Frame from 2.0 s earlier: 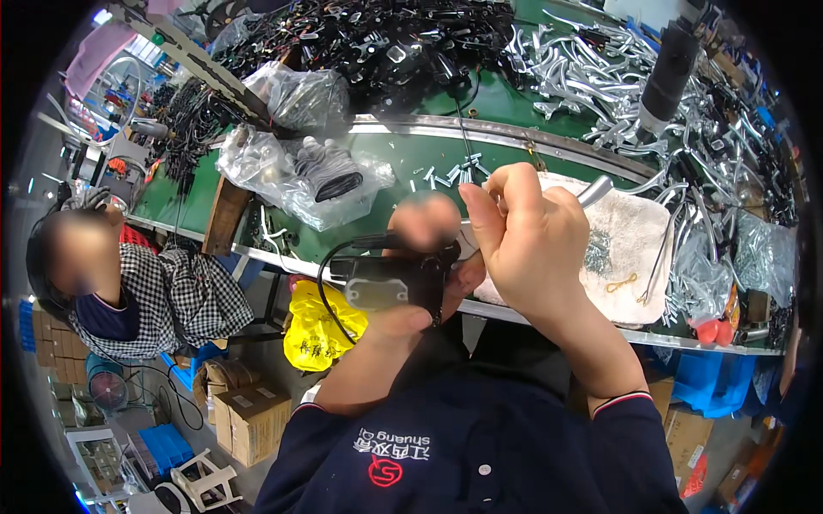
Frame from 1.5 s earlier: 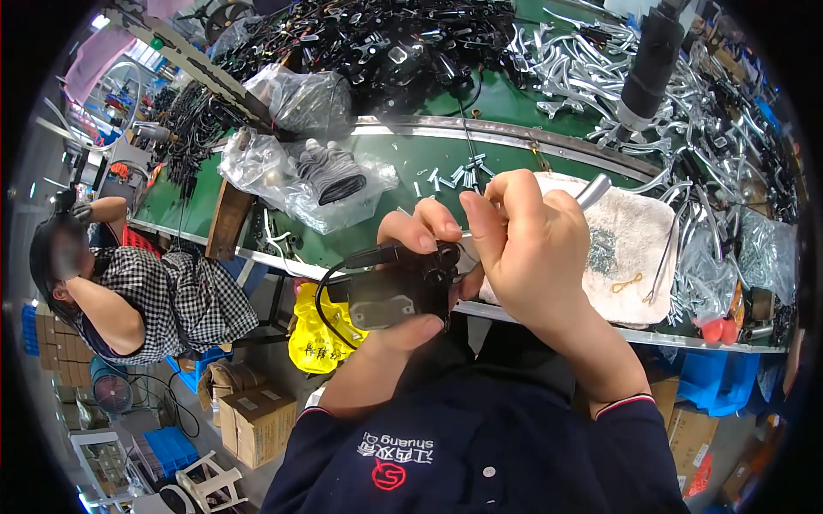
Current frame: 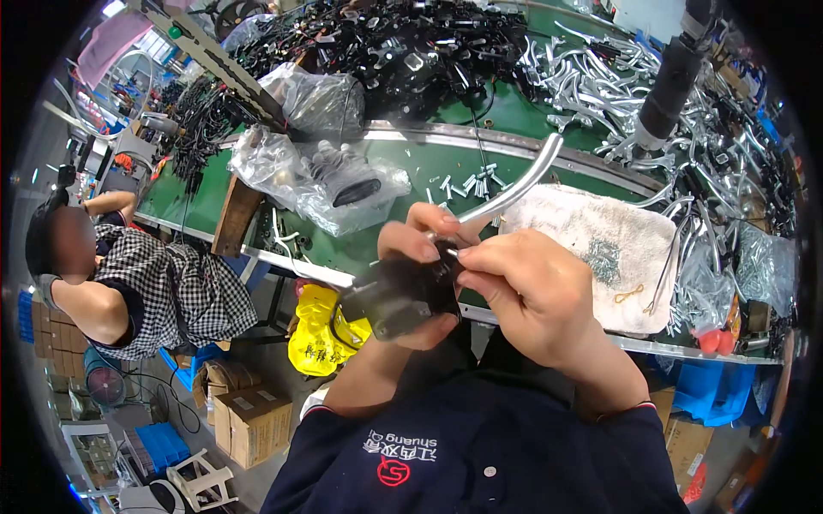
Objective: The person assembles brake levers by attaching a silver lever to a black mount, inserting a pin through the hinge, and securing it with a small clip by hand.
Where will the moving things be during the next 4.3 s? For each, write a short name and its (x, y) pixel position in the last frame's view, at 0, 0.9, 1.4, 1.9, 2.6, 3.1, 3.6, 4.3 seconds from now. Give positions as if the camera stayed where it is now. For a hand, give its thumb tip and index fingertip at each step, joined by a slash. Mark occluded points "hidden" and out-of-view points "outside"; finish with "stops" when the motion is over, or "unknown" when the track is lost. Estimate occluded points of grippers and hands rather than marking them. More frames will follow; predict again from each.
black brake mount with cable: (409, 290) (416, 311) (417, 319) (416, 316) (404, 291) (393, 289) (390, 304) (399, 306)
silver brake lever: (512, 193) (503, 219) (501, 236) (493, 228) (466, 209) (467, 217) (480, 270) (482, 274)
small silver hinge pin: (454, 253) (458, 277) (463, 295) (461, 285) (442, 263) (500, 228) hidden hidden
left hand: (455, 327)/(420, 250) (463, 327)/(445, 277) (463, 334)/(448, 288) (462, 330)/(448, 284) (445, 305)/(426, 256) (439, 314)/(417, 261) (424, 339)/(424, 282) (425, 344)/(429, 282)
right hand: (471, 281)/(472, 261) (473, 302)/(464, 281) (467, 316)/(467, 293) (465, 297)/(467, 280) (446, 281)/(455, 270) (507, 220)/(504, 216) (469, 242)/(477, 241) (474, 239)/(483, 244)

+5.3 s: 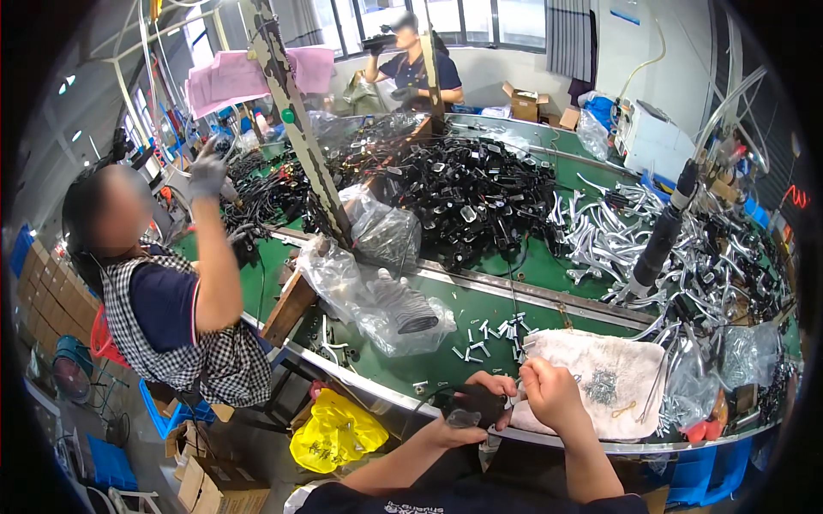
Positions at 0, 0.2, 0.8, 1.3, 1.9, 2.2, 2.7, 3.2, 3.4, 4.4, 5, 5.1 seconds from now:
black brake mount with cable: (472, 406) (472, 408) (468, 403) (466, 400) (463, 398) (458, 403) (457, 417) (477, 433) (476, 434) (460, 419) (465, 339) (464, 333)
silver brake lever: (522, 392) (522, 391) (518, 390) (516, 389) (511, 388) (508, 395) (513, 410) (531, 419) (531, 421) (515, 406) (537, 319) (540, 313)
small silver hinge pin: hidden hidden hidden hidden hidden hidden hidden hidden hidden hidden (554, 299) (556, 323)
left hand: (482, 437)/(498, 391) (484, 437)/(498, 389) (477, 434)/(493, 385) (479, 428)/(491, 384) (476, 426)/(488, 382) (473, 431)/(484, 386) (472, 447)/(486, 402) (489, 466)/(508, 418) (489, 470)/(507, 423) (479, 449)/(487, 406) (480, 368)/(475, 307) (480, 365)/(476, 306)
right hand: (523, 368)/(525, 372) (522, 366)/(525, 369) (520, 367)/(522, 370) (514, 365)/(518, 369) (511, 361)/(514, 366) (509, 368)/(512, 373) (510, 382)/(515, 387) (533, 388)/(534, 392) (531, 391)/(533, 397) (515, 377)/(518, 383) (566, 304)/(563, 294) (565, 329)/(562, 320)

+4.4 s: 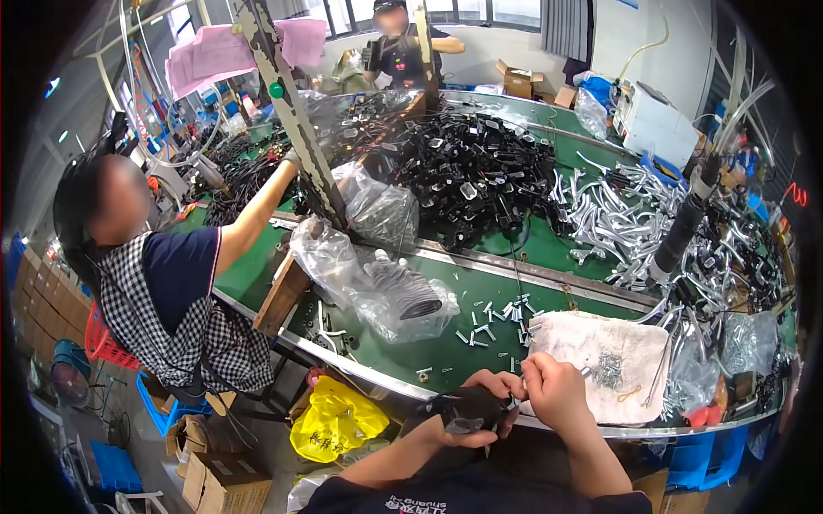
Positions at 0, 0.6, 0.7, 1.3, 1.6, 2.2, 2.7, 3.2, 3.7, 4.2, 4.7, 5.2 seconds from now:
black brake mount with cable: (472, 410) (477, 327) (476, 320) (503, 338) (504, 335) (500, 345) (497, 342) (486, 349) (479, 356) (476, 376) (499, 376) (520, 375)
silver brake lever: (526, 393) (552, 304) (555, 297) (556, 317) (561, 318) (566, 327) (564, 324) (559, 317) (558, 316) (554, 320) (586, 331) (559, 363)
small silver hinge pin: hidden (569, 283) (571, 308) (559, 301) (554, 298) (544, 291) (547, 302) (550, 315) (526, 344) hidden hidden hidden
left hand: (492, 441)/(500, 396) (494, 357)/(487, 292) (494, 354)/(487, 290) (525, 371)/(517, 313) (524, 365)/(520, 304) (524, 378)/(516, 321) (524, 374)/(517, 322) (510, 380)/(499, 328) (506, 387)/(493, 332) (512, 394)/(497, 356) (539, 388)/(531, 345) (523, 407)/(521, 359)
right hand: (525, 364)/(528, 370) (581, 288)/(579, 278) (580, 315)/(578, 305) (554, 286)/(561, 287) (543, 288)/(554, 293) (544, 296)/(557, 305) (541, 293)/(553, 301) (558, 322)/(564, 308) (531, 363)/(539, 346) (529, 381)/(528, 376) (523, 384)/(523, 371) (510, 399)/(521, 382)

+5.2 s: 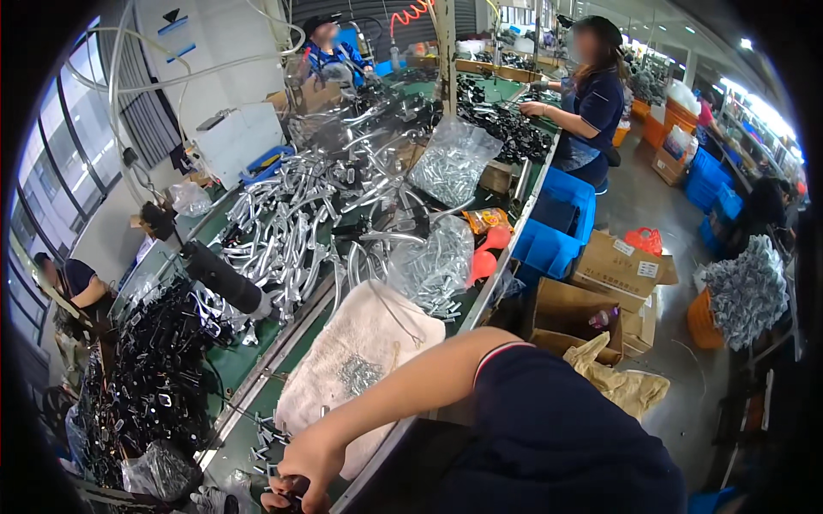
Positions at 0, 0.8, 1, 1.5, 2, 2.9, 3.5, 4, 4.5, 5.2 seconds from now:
black brake mount with cable: (291, 495) (283, 512) outside outside outside outside (305, 511) (300, 497) (287, 511) outside
silver brake lever: (309, 443) (318, 448) (321, 449) (327, 452) (304, 465) (321, 454) (331, 448) (338, 442) (319, 448) (330, 459)
left hand: (322, 505)/(280, 484) outside/(279, 484) outside/(292, 489) outside/(281, 491) outside/(291, 499) outside/(284, 483) outside/(292, 488) (319, 498)/(273, 475) outside/(273, 487) outside/(282, 503)
right hand: (311, 510)/(314, 479) (308, 509)/(338, 488) (312, 509)/(339, 486) (313, 510)/(322, 478) (305, 499)/(292, 491) (287, 468)/(306, 468) (299, 452)/(311, 454) (304, 443)/(316, 444) (281, 452)/(293, 450) (286, 461)/(307, 460)

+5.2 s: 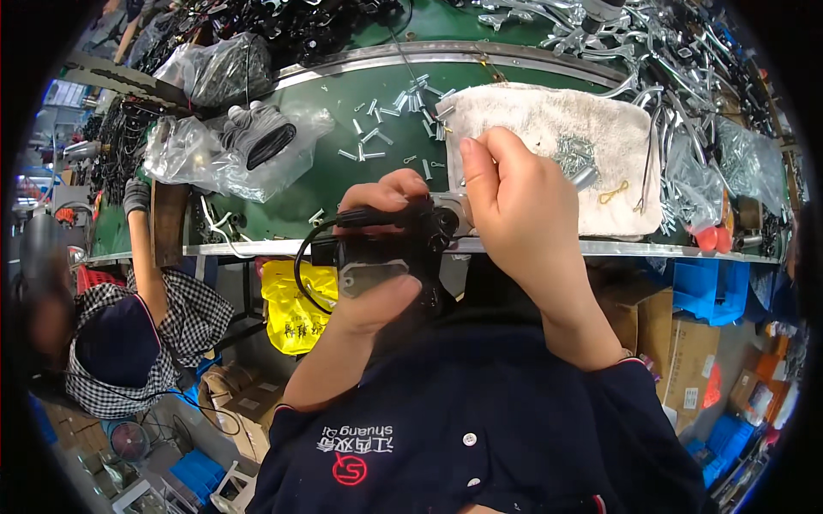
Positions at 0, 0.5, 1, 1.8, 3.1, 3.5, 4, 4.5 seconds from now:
black brake mount with cable: (392, 251) (395, 270) (397, 268) (410, 265) (394, 258) (389, 253) (394, 255) (375, 258)
silver brake lever: (521, 203) (517, 210) (521, 214) (521, 199) (522, 201) (523, 201) (527, 200) (511, 174)
left hand: (416, 293)/(392, 187) (421, 324)/(410, 213) (429, 330)/(406, 223) (441, 324)/(407, 213) (423, 309)/(409, 209) (415, 310)/(404, 212) (424, 311)/(407, 218) (416, 307)/(387, 213)
right hand: (463, 144)/(481, 171) (447, 158)/(472, 175) (449, 165)/(476, 183) (444, 148)/(469, 170) (453, 154)/(478, 176) (441, 160)/(465, 179) (444, 151)/(468, 169) (488, 202)/(482, 184)

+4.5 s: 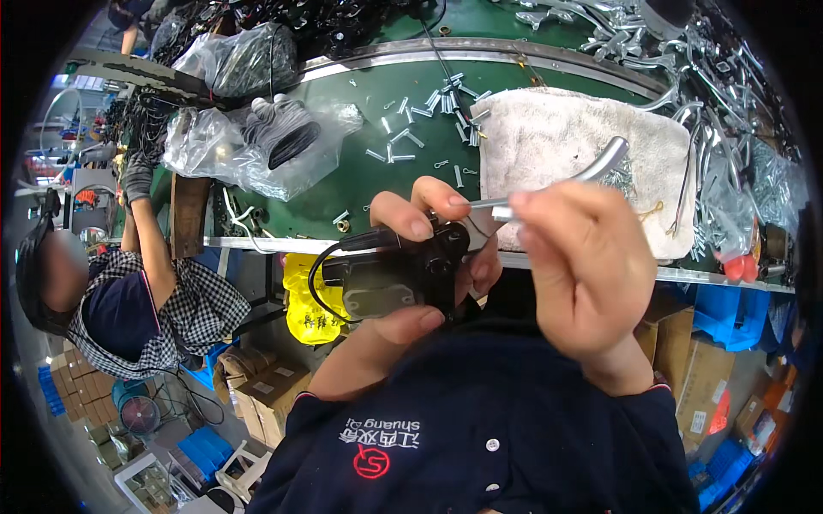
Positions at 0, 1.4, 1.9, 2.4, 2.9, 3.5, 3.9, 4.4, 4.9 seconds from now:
black brake mount with cable: (401, 274) (434, 254) (449, 263) (468, 281) (470, 306) (463, 303) (443, 311) (440, 327) (446, 336)
silver brake lever: (556, 193) (527, 186) (544, 228) (557, 250) (555, 252) (553, 241) (536, 237) (534, 235) (543, 256)
left hand: (441, 328)/(418, 226) (474, 290)/(475, 228) (482, 315)/(490, 210) (496, 329)/(506, 225) (489, 341)/(509, 247) (482, 333)/(496, 264) (468, 336)/(483, 279) (472, 352)/(489, 289) (473, 356)/(490, 300)
right hand: (528, 222)/(525, 203) (500, 250)/(485, 181) (517, 279)/(521, 223) (531, 291)/(521, 233) (530, 293)/(542, 254) (512, 290)/(523, 232) (497, 292)/(508, 215) (504, 296)/(501, 213) (509, 311)/(530, 253)

